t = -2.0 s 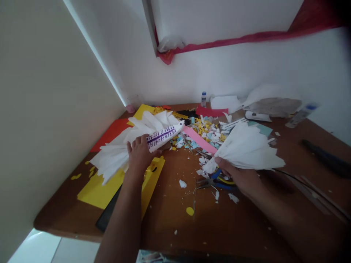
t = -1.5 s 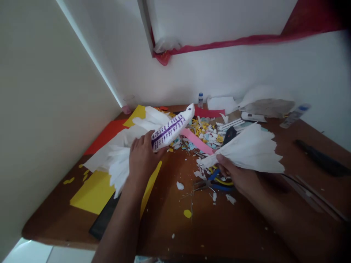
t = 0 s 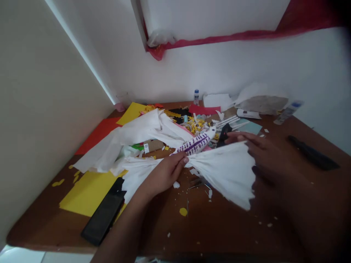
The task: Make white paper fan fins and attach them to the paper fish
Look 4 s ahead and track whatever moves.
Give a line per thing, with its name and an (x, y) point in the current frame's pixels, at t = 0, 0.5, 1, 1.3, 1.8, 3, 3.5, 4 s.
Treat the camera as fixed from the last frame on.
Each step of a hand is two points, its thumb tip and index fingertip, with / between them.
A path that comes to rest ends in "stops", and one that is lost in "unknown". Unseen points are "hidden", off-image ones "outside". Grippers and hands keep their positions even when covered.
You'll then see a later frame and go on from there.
white pleated paper fan fin: (228, 171) (227, 209) (222, 204) (218, 195) (210, 196) (226, 203) stops
left hand: (188, 159)/(187, 167) (195, 180)/(193, 187) (195, 164)/(194, 148) (208, 168)/(205, 167) (208, 175)/(208, 174) (186, 161)/(180, 142) (187, 163)/(182, 145) (187, 163)/(184, 143)
right hand: (238, 138)/(231, 137) (206, 189)/(224, 195) (203, 176)/(218, 183) (206, 164)/(209, 175) (203, 169)/(203, 175) (208, 170)/(215, 180) (208, 170)/(218, 179) (207, 170)/(218, 179)

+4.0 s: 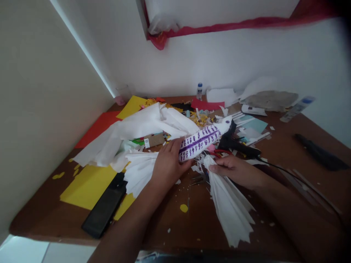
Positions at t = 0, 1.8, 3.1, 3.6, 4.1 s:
white paper fish with purple markings: (199, 142) (202, 145) (205, 146) (200, 143) (206, 137)
white pleated paper fan fin: (229, 202) (222, 194) (218, 192) (212, 186) (209, 180)
left hand: (189, 159)/(186, 139) (191, 160)/(191, 139) (189, 158)/(192, 139) (184, 155)/(188, 136) (186, 151)/(189, 135)
right hand: (210, 167)/(220, 177) (208, 165)/(206, 171) (204, 169)/(213, 177) (216, 155)/(211, 153) (234, 132)/(232, 133)

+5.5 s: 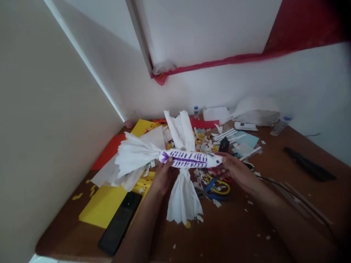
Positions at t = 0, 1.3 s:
right hand: (220, 157)/(216, 156) (185, 139)/(189, 133)

